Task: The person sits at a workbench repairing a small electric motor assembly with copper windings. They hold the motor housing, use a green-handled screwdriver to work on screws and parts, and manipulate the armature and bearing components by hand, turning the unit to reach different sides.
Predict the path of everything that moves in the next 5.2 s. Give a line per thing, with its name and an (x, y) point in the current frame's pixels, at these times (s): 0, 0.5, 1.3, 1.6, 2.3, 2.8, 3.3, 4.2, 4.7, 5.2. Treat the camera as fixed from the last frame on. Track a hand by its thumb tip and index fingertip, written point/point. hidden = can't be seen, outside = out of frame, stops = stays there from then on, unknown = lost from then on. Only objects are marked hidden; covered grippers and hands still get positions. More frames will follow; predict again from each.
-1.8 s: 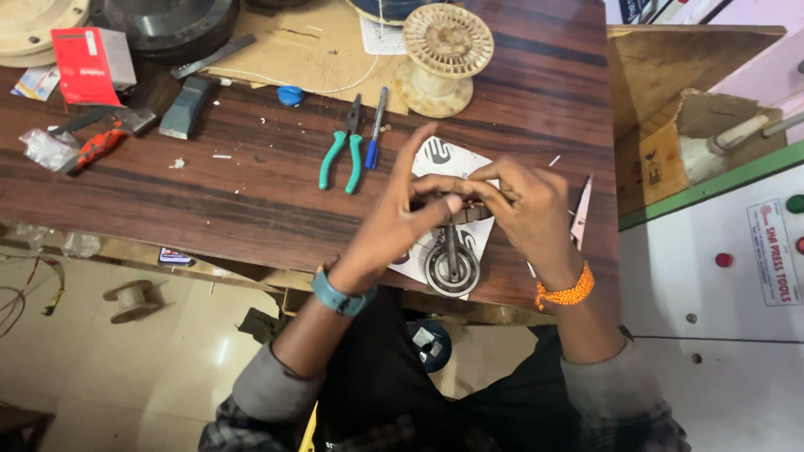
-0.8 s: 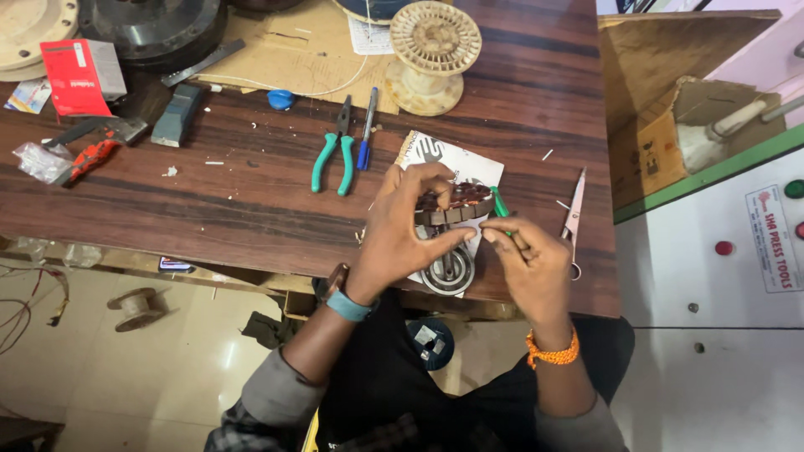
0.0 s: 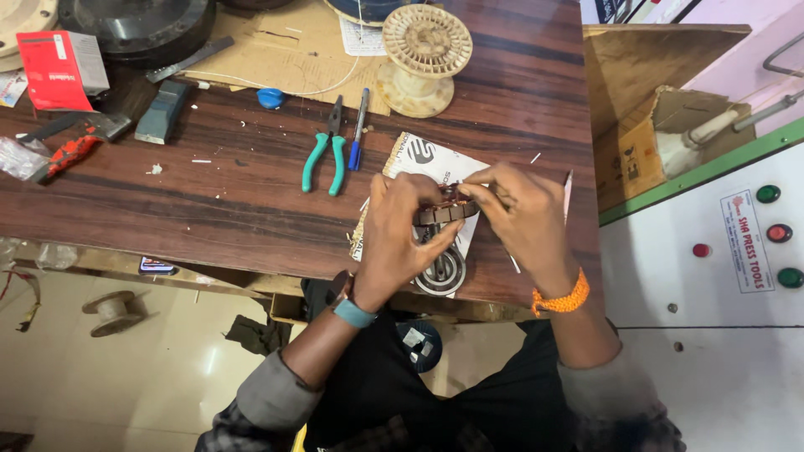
left hand: (457, 225)/(433, 190) (432, 203)/(410, 135) (426, 204)/(413, 167) (436, 215)/(418, 176) (457, 226)/(432, 189) (443, 216)/(405, 134) (431, 212)/(417, 144) (458, 229)/(437, 181) (457, 227)/(432, 194) (436, 202)/(410, 129)
right hand: (464, 186)/(471, 179) (448, 207)/(459, 199) (440, 252)/(443, 251) (459, 248)/(462, 249) (492, 211)/(497, 207) (449, 187)/(465, 181) (443, 228)/(456, 220) (483, 228)/(484, 217) (474, 195)/(482, 189) (450, 191)/(462, 183)

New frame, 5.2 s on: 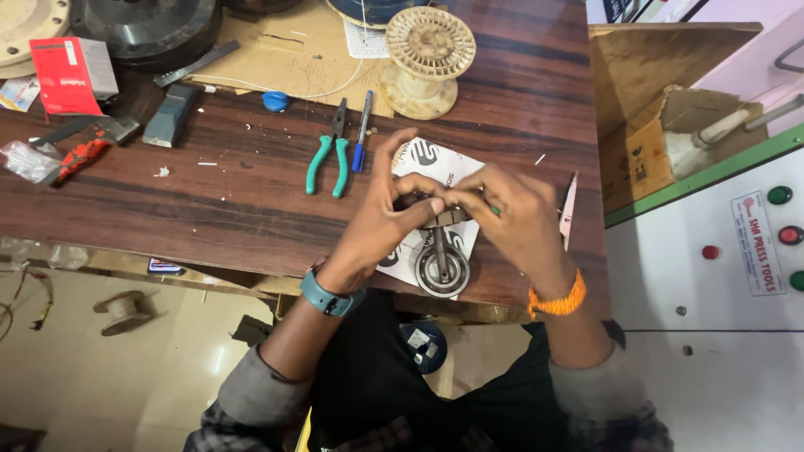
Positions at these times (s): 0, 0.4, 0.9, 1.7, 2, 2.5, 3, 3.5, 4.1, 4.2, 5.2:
left hand: (438, 205)/(412, 131) (426, 213)/(413, 156) (455, 237)/(434, 184) (457, 229)/(433, 195) (459, 227)/(431, 197) (457, 229)/(429, 178) (437, 215)/(415, 139) (431, 215)/(417, 161) (432, 216)/(415, 176) (433, 217)/(418, 183) (458, 231)/(452, 194)
right hand: (451, 194)/(463, 186) (440, 238)/(449, 237) (478, 243)/(476, 234) (476, 199)/(478, 192) (495, 210)/(498, 204) (459, 191)/(464, 183) (451, 213)/(462, 205) (433, 249)/(435, 247) (449, 247)/(444, 237) (451, 250)/(447, 237) (488, 247)/(485, 237)

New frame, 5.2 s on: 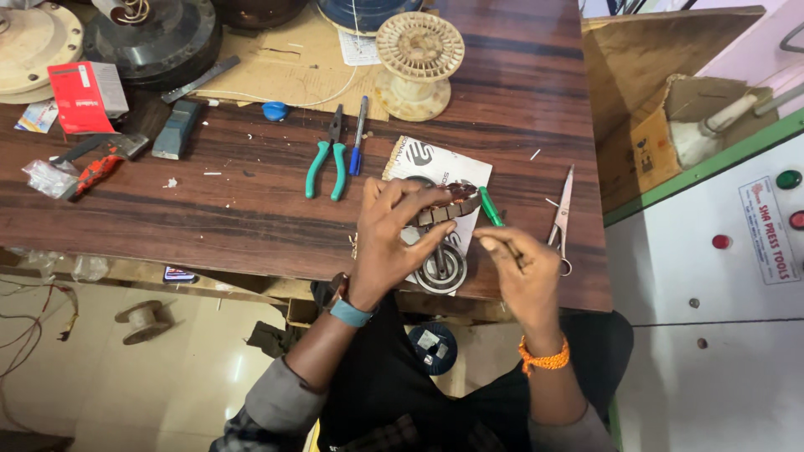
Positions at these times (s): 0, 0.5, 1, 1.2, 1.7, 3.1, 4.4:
left hand: (451, 226)/(442, 189) (445, 222)/(433, 194) (433, 215)/(403, 150) (426, 204)/(402, 139) (424, 206)/(410, 163) (450, 223)/(421, 203) (418, 213)/(399, 168)
right hand: (484, 242)/(481, 231) (482, 200)/(483, 192) (439, 187)/(452, 177) (435, 188)/(447, 181) (440, 244)/(445, 240) (475, 193)/(478, 183) (429, 242)/(431, 236)

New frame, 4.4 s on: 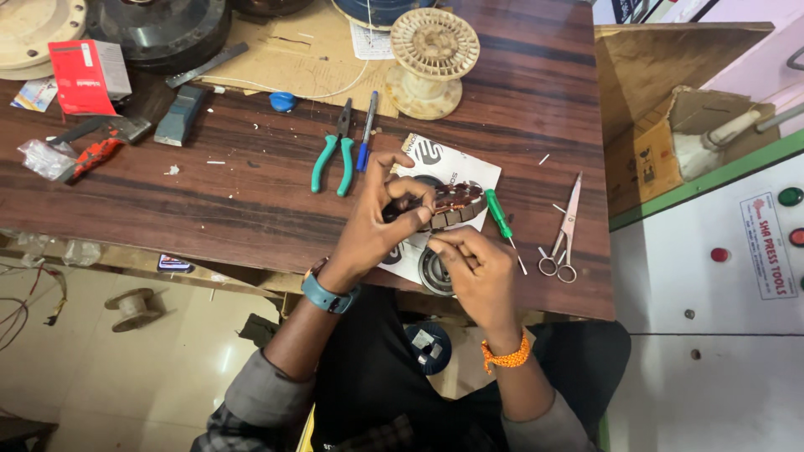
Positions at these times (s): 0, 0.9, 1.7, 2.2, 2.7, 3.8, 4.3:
left hand: (426, 214)/(409, 167) (461, 226)/(433, 188) (462, 224)/(433, 199) (460, 227)/(414, 170) (436, 208)/(413, 146) (465, 227)/(452, 189) (459, 226)/(451, 195)
right hand: (436, 244)/(437, 238) (506, 219)/(505, 208) (491, 203)/(494, 198) (454, 186)/(462, 178) (449, 208)/(462, 200) (492, 235)/(491, 224) (482, 198)/(488, 193)

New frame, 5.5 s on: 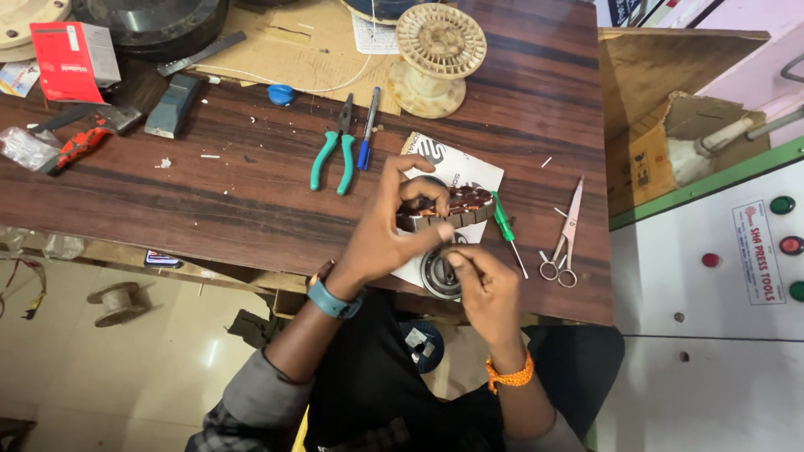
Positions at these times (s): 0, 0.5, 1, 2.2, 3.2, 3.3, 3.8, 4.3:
left hand: (449, 227)/(431, 167) (462, 230)/(445, 195) (458, 229)/(422, 169) (469, 237)/(443, 176) (437, 210)/(419, 139) (440, 212)/(423, 139) (442, 213)/(424, 145) (464, 241)/(443, 169)
right hand: (453, 256)/(448, 249) (504, 222)/(504, 212) (466, 196)/(477, 187) (487, 251)/(482, 241) (459, 194)/(470, 188) (456, 197)/(471, 190) (455, 241)/(462, 235) (462, 257)/(460, 246)

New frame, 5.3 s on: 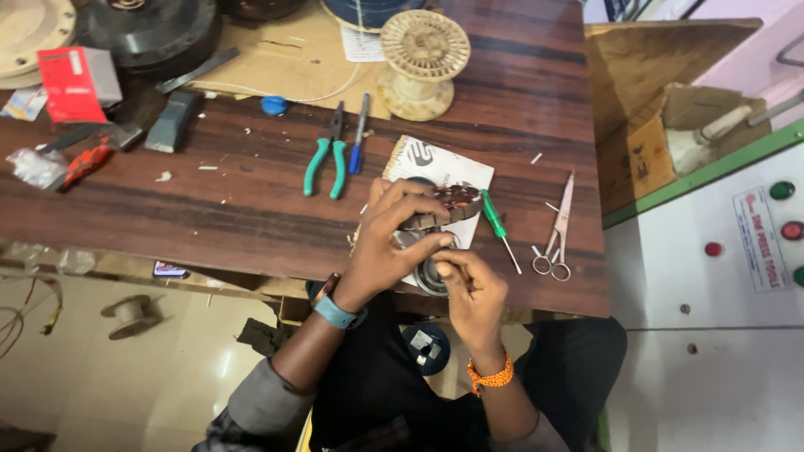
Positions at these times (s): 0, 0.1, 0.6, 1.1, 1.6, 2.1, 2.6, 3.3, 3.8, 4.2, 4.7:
left hand: (451, 241)/(443, 214) (448, 240)/(441, 214) (445, 236)/(439, 201) (448, 227)/(445, 199) (451, 224)/(444, 197) (436, 207)/(410, 131) (428, 208)/(416, 156) (451, 227)/(431, 197) (452, 227)/(426, 206) (453, 226)/(428, 212) (436, 212)/(409, 134)
right hand: (439, 263)/(439, 252) (437, 262)/(434, 254) (445, 264)/(440, 257) (487, 223)/(488, 215) (470, 197)/(474, 190) (447, 192)/(462, 184) (439, 242)/(448, 237) (491, 228)/(490, 218) (475, 201)/(480, 194) (469, 197)/(478, 189) (445, 199)/(468, 195)

